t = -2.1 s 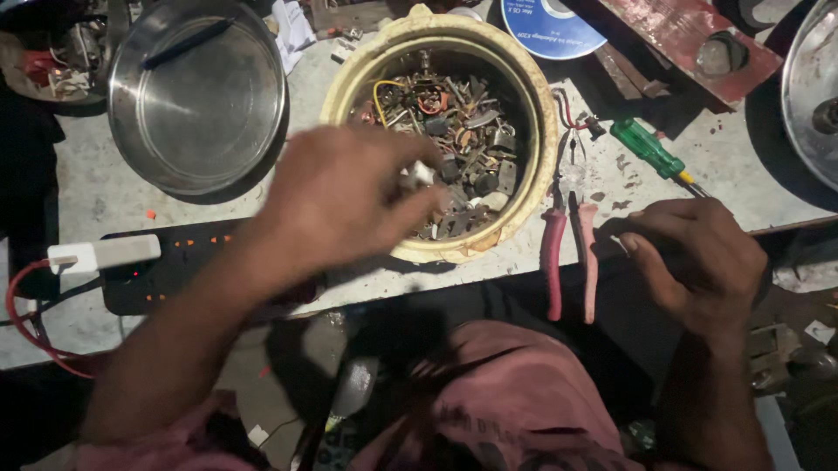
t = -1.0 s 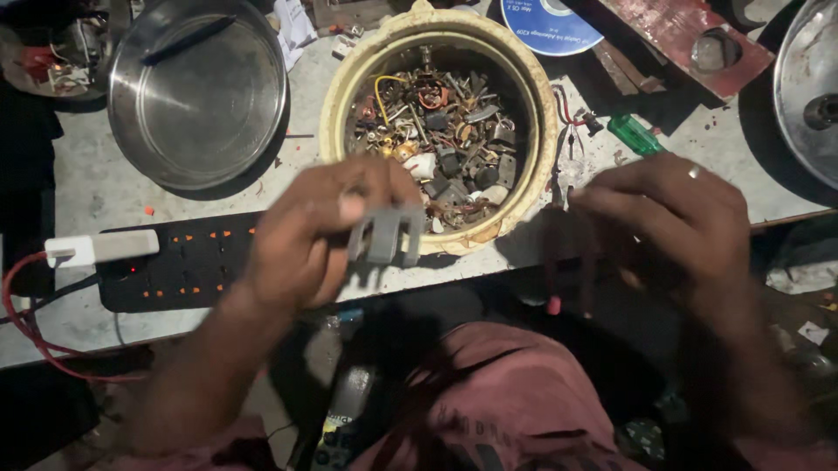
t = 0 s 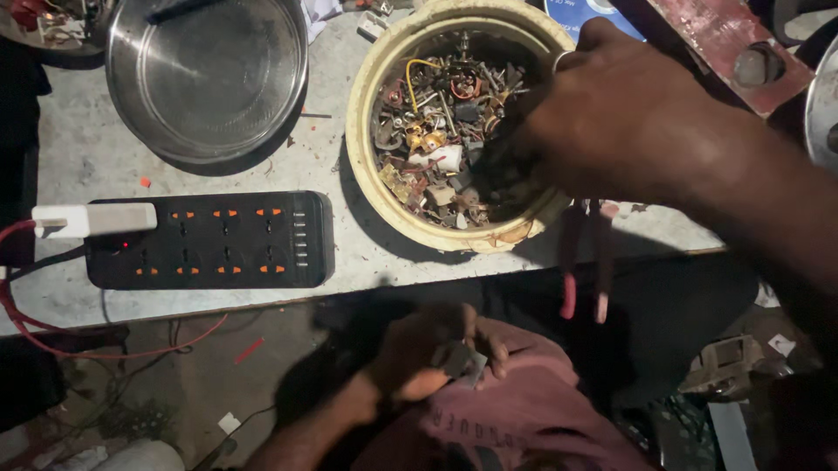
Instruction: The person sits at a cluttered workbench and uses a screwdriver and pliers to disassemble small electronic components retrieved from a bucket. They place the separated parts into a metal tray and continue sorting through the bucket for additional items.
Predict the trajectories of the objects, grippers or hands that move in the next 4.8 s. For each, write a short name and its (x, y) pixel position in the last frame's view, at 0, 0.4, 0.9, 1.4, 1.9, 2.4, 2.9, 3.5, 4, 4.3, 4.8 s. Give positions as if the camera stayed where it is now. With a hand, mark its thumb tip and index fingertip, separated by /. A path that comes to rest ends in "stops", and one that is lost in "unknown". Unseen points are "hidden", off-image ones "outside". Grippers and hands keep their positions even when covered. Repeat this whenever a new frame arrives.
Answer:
grey E-shaped metal plate: (463, 362) (457, 360) (475, 343) hidden hidden hidden hidden hidden hidden hidden hidden
small beige block component: hidden hidden hidden (447, 160) (494, 113) outside (779, 275) (586, 293) (612, 263) (615, 266) (653, 251)
green-handled screwdriver: (689, 164) (689, 164) (689, 164) (689, 164) (689, 164) (689, 164) (689, 164) (689, 164) (693, 148) (748, 158) (819, 224)
left hand: (435, 322)/(462, 345) (453, 316)/(465, 339) (471, 314)/(495, 328) (488, 333)/(501, 339) (507, 331)/(524, 335) (790, 241)/(806, 194) (738, 318)/(774, 250) (579, 306)/(587, 273) (611, 285)/(623, 246) (618, 277)/(627, 248) (669, 270)/(653, 238)
right hand: (559, 169)/(544, 166) (535, 160)/(511, 142) (452, 193)/(446, 174) (482, 163)/(461, 139) (524, 116)/(501, 102) outside (808, 294)/(802, 277) (661, 271)/(675, 266) (711, 187)/(733, 157) (771, 200)/(786, 170) (780, 239)/outside

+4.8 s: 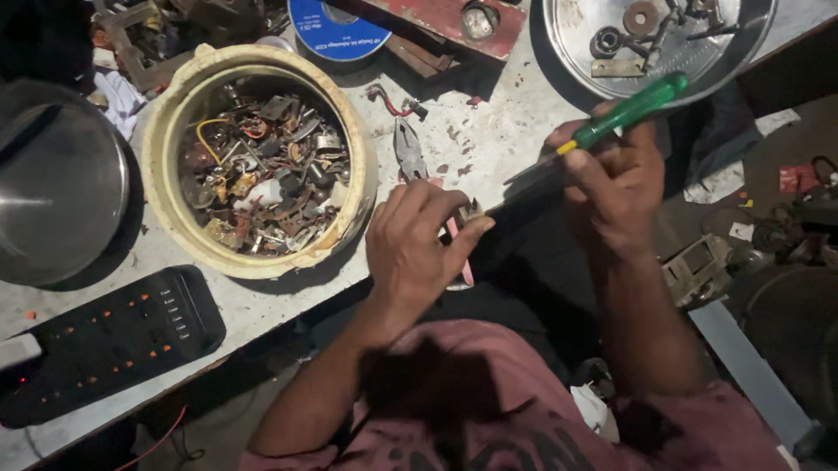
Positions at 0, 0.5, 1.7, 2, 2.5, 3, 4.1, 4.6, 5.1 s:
small beige block component: (469, 213) (467, 202) (476, 192) (477, 191) (478, 191) (479, 191) (476, 184) (475, 181) (471, 177)
green-handled screwdriver: (605, 124) (611, 163) (564, 175) (557, 182) (550, 179) (544, 180) (508, 173) (505, 164) (498, 169)
left hand: (489, 223)/(465, 202) (478, 211)/(466, 180) (473, 207)/(472, 181) (479, 206)/(472, 179) (481, 205)/(471, 178) (481, 206)/(472, 180) (472, 195)/(471, 173) (470, 193)/(472, 166) (467, 196)/(466, 163)
right hand: (574, 153)/(609, 103) (571, 173)/(648, 101) (547, 183)/(620, 135) (531, 192)/(615, 143) (528, 193)/(598, 140) (527, 193)/(587, 147) (627, 143)/(581, 155) (617, 135)/(575, 171) (611, 155)/(575, 184)

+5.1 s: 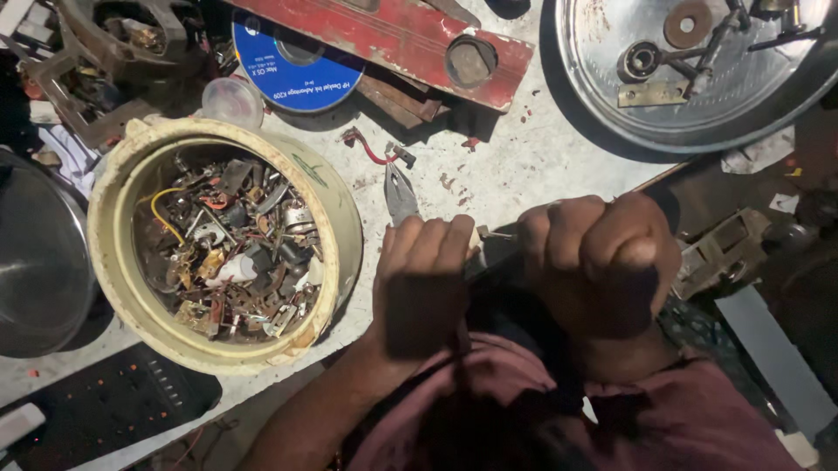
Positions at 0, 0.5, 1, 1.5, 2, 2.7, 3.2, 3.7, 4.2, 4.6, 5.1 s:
small beige block component: (475, 235) (473, 235) (471, 233) (471, 237) (477, 246) (491, 288) (487, 285) (525, 328) (527, 300) (510, 295) (511, 273)
green-handled screwdriver: (507, 237) (503, 238) (497, 233) (492, 236) (526, 254) (634, 355) (628, 371) hidden hidden hidden hidden
pink-handled pliers: (401, 196) (401, 196) (401, 196) (401, 196) (401, 196) (401, 196) (401, 196) (401, 196) (421, 246) (421, 239) (449, 276)
left hand: (471, 256)/(467, 221) (468, 251)/(464, 237) (465, 248)/(462, 230) (468, 249)/(460, 225) (470, 258)/(472, 233) (492, 310)/(489, 255) (478, 302)/(493, 254) (523, 345)/(504, 313) (453, 373)/(421, 359) (449, 372)/(444, 346) (465, 354)/(498, 341)
right hand: (657, 262)/(604, 271) (607, 253)/(592, 271) (637, 248)/(603, 279) (577, 254)/(572, 266) (694, 250)/(644, 270) (766, 411)/(770, 379) (746, 388)/(712, 365) (544, 336)/(551, 322) (557, 307)/(563, 293) (534, 298)/(538, 286) (530, 281)/(534, 264)

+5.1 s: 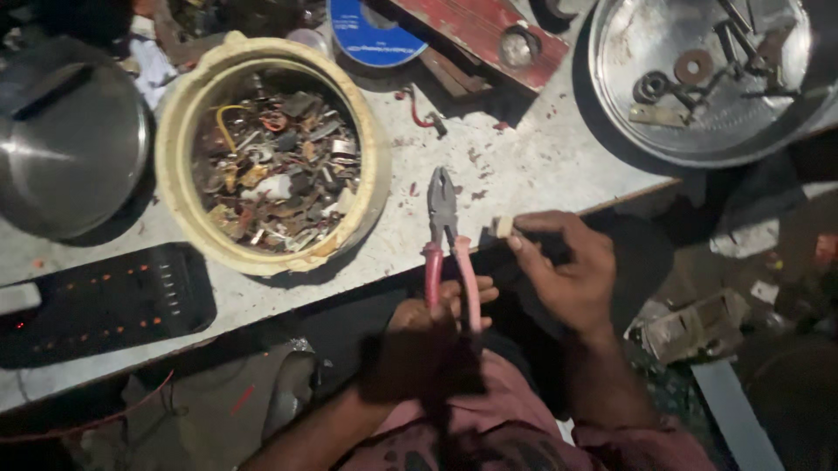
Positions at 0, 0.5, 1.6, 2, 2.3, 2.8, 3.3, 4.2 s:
small beige block component: (501, 228) (514, 214) (527, 227) (537, 232) (541, 234) (521, 225) (524, 220) (518, 233)
pink-handled pliers: (446, 246) (453, 257) (472, 284) (479, 288) (481, 295) (484, 291) (472, 284) (471, 297)
left hand: (445, 293)/(476, 295) (462, 314)/(487, 297) (464, 348)/(482, 326) (469, 344)/(484, 323) (471, 361)/(485, 334) (471, 358)/(479, 335) (461, 352)/(481, 345) (446, 352)/(459, 359)
right hand: (516, 238)/(522, 224) (530, 230)/(537, 218) (546, 226)/(541, 216) (542, 230)/(534, 222) (547, 229)/(536, 223) (544, 229)/(539, 224) (546, 229)/(550, 223) (543, 237)/(540, 231)

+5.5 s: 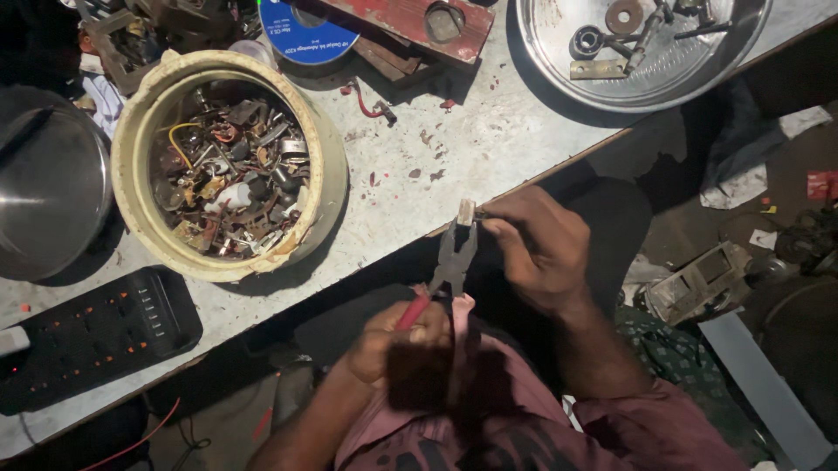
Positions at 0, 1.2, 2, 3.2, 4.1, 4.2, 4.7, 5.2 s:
small beige block component: (466, 212) (447, 226) (435, 222) (448, 234) (430, 217) (426, 213) (424, 209) (435, 195)
green-handled screwdriver: hidden hidden hidden hidden (481, 205) (493, 197) (465, 195) (436, 141)
pink-handled pliers: (446, 285) (422, 280) (423, 278) (444, 293) (431, 276) (429, 274) (429, 269) (434, 258)
left hand: (417, 335)/(422, 344) (453, 334)/(417, 265) (446, 317)/(435, 291) (437, 327)/(476, 301) (425, 320)/(472, 307) (430, 328)/(471, 301) (419, 325)/(472, 301) (421, 305)/(471, 294)
right hand: (493, 218)/(494, 207) (422, 290)/(426, 266) (415, 290)/(435, 262) (446, 249)/(446, 221) (463, 223)/(466, 182) (494, 210)/(490, 178) (490, 196)/(493, 164) (465, 153)/(494, 140)

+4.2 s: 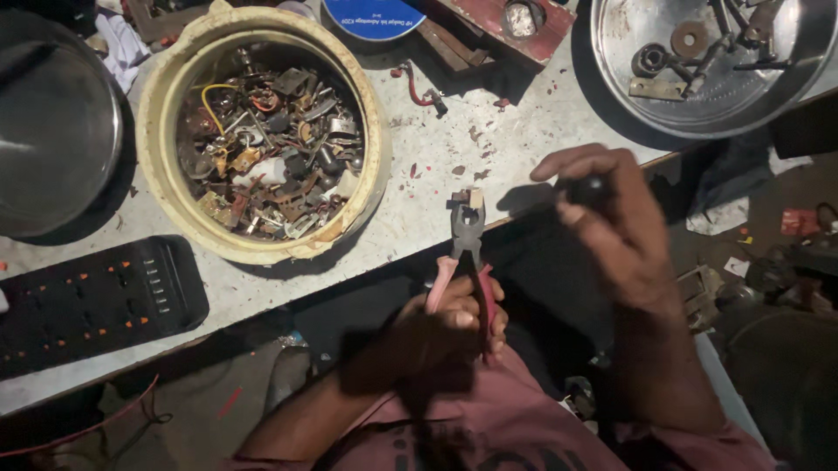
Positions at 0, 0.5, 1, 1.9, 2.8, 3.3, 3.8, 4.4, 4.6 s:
small beige block component: (471, 200) (467, 195) (481, 183) (464, 188) (479, 178) (478, 180) (481, 180) (472, 179) (463, 178)
green-handled screwdriver: (570, 194) (565, 187) (508, 126) (517, 145) (519, 187) (521, 194) (524, 195) (533, 191) (500, 170)
left hand: (465, 319)/(500, 296) (449, 315)/(502, 297) (453, 294)/(500, 289) (438, 265)/(494, 273) (467, 308)/(488, 264) (473, 304)/(485, 265) (473, 305)/(484, 264) (463, 304)/(487, 282) (461, 303)/(485, 308)
right hand: (568, 207)/(569, 174) (599, 192)/(606, 159) (540, 144)/(572, 136) (554, 186)/(533, 130) (558, 214)/(526, 184) (557, 225)/(531, 194) (558, 226)/(537, 199) (551, 213)/(524, 169) (548, 179)/(566, 173)

